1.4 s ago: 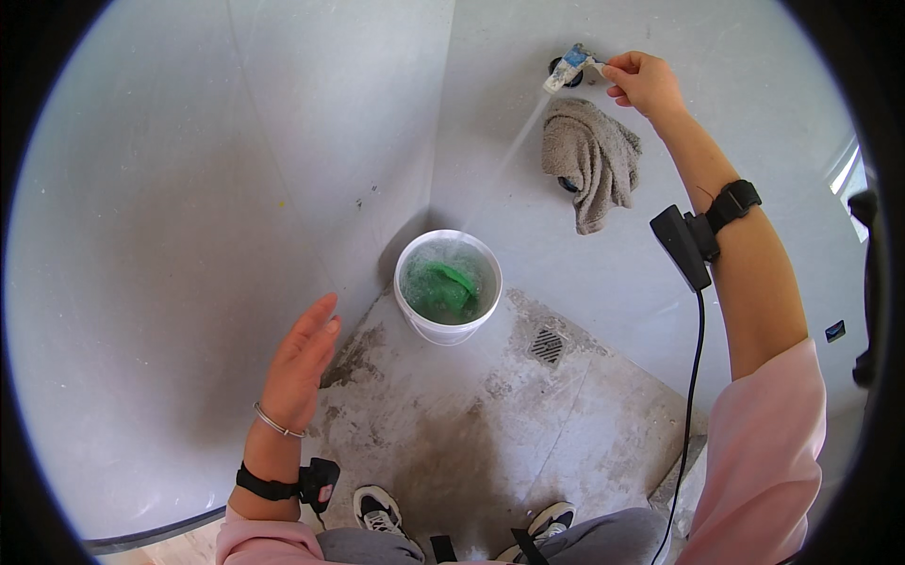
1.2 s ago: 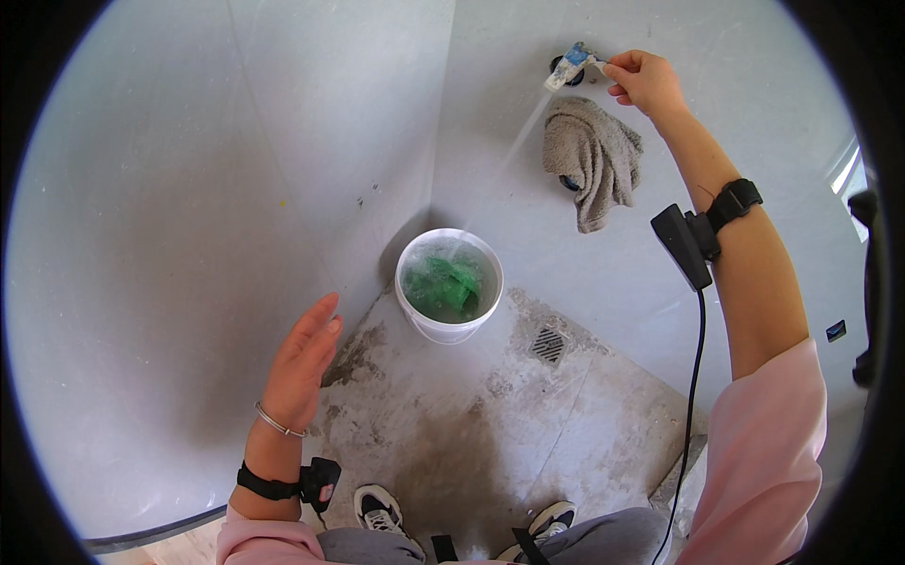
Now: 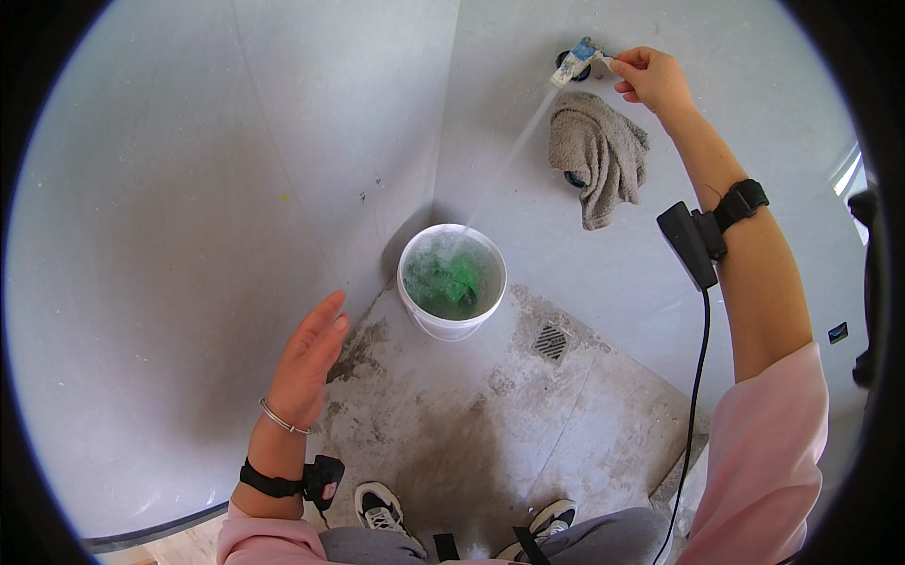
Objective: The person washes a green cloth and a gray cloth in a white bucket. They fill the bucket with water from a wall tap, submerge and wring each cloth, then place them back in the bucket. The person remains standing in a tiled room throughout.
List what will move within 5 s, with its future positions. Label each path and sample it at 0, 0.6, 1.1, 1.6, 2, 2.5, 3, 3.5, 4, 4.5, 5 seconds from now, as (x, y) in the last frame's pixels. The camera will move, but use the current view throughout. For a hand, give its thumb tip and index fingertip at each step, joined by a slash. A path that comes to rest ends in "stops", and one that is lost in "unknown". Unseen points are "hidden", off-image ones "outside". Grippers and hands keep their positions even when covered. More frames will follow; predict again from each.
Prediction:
white plastic bucket: (451, 278) (451, 278) (451, 278) (451, 278) (451, 278) (451, 278) (451, 278) (451, 278) (451, 278) (459, 295) (477, 346)
green cloth: (450, 278) (450, 278) (450, 278) (450, 278) (450, 278) (450, 278) (450, 278) (450, 278) (450, 278) (450, 278) (469, 319)
tap lever handle: (605, 59) (606, 60) (607, 60) (609, 60) (609, 61) (611, 61) (612, 61) (592, 54) (575, 64) stops

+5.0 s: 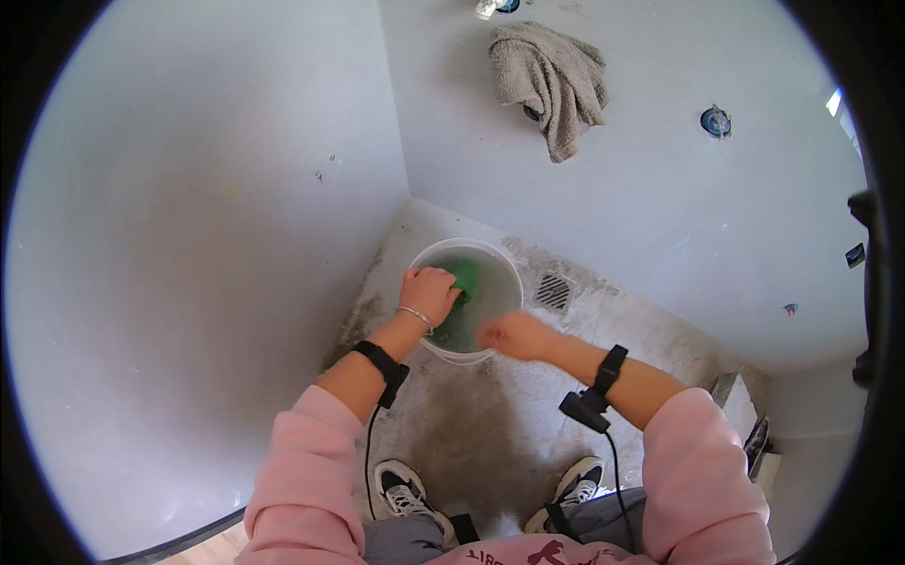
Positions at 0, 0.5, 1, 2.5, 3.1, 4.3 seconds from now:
green cloth: (458, 280) (463, 211) (460, 294) (487, 230) (457, 278) (464, 263)
left hand: (460, 290)/(447, 286) (410, 95)/(429, 134) (446, 259)/(429, 270) (443, 267)/(450, 237) (470, 227)/(465, 247) (454, 253)/(450, 248)
right hand: (493, 338)/(483, 334) (475, 218)/(483, 217) (489, 292)/(481, 275) (517, 178)/(491, 169) (488, 255)/(479, 225) (506, 191)/(495, 192)

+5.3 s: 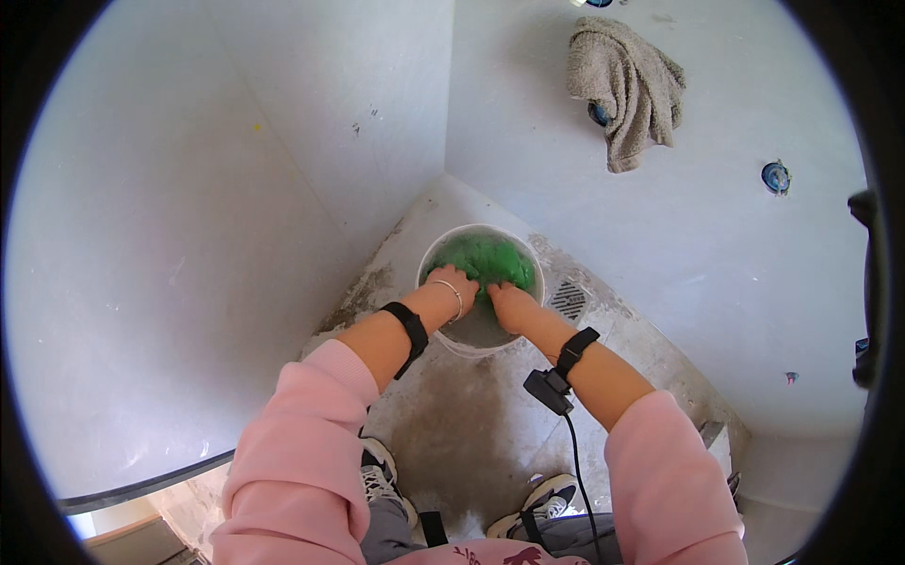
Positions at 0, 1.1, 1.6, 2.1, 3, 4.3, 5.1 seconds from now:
green cloth: (485, 266) (503, 268) (480, 282) (482, 267) (485, 262) (499, 249) (490, 263)
left hand: (459, 309)/(466, 290) (469, 261)/(460, 237) (466, 285)/(465, 257) (444, 219)/(463, 233) (458, 218)/(440, 228) (472, 245)/(457, 224) (499, 295)/(507, 240)
right hand: (499, 310)/(492, 305) (551, 237)/(545, 228) (502, 271)/(492, 276) (520, 247)/(495, 246) (513, 268)/(509, 257) (551, 242)/(544, 220) (510, 243)/(484, 252)

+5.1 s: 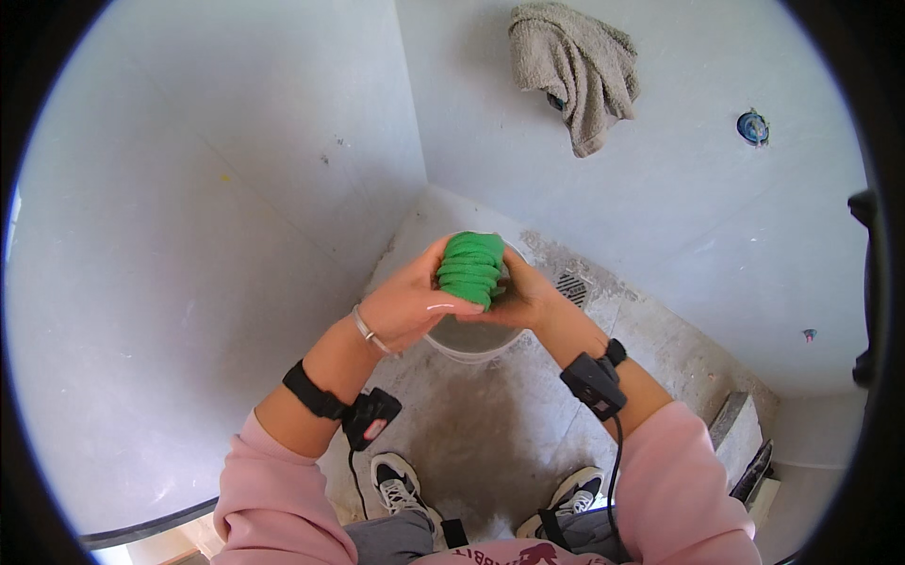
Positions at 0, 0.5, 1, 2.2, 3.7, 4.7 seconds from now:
green cloth: (471, 268) (463, 267) (471, 273) (445, 249) (527, 205) hidden
left hand: (476, 300)/(480, 244) (409, 232)/(462, 233) (479, 234)/(463, 235) (435, 190)/(462, 201) (586, 173)/(536, 199) unknown
right hand: (491, 246)/(469, 259) (499, 251)/(462, 246) (471, 325)/(481, 251) (441, 253)/(427, 221) (371, 355)/(370, 332) unknown

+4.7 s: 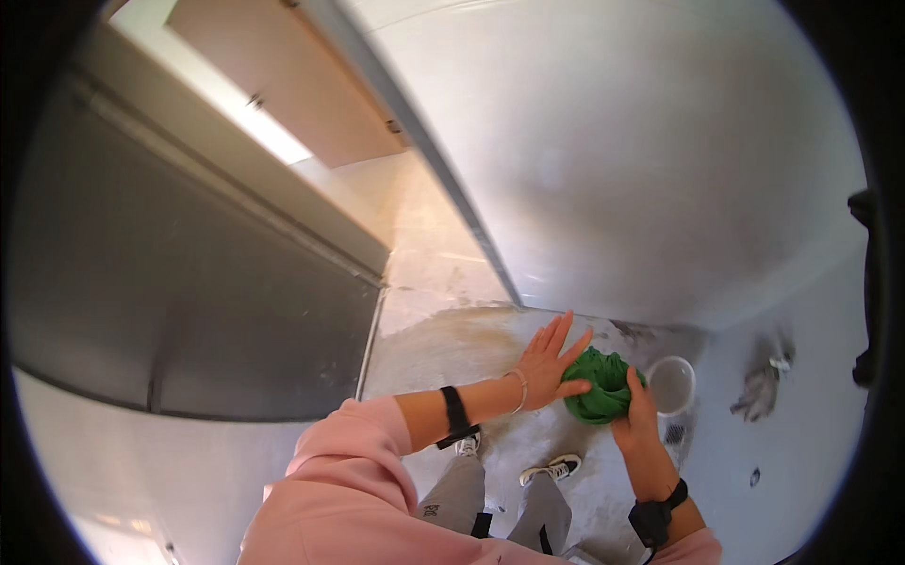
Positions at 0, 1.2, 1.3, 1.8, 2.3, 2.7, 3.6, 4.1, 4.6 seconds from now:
green cloth: (600, 386) (180, 394) (181, 393) hidden hidden hidden hidden hidden hidden
gray cloth: (758, 393) (758, 393) (758, 393) (758, 393) (759, 387) (747, 392) (684, 389) (713, 375) (676, 385)
left hand: (594, 379)/(596, 331) (168, 435)/(183, 431) (185, 434)/(204, 432) (395, 398)/(402, 397) (523, 416)/(523, 418) (593, 401)/(589, 404) (689, 380)/(687, 374) (709, 352)/(706, 350) (674, 366)/(667, 365)
right hand: (637, 371)/(629, 366) (370, 386)/(375, 387) (401, 390)/(403, 392) (730, 420)/(733, 428) (747, 400)/(761, 410) (748, 408)/(755, 410) (677, 396)/(690, 388) (716, 404)/(720, 400) (690, 401)/(684, 399)

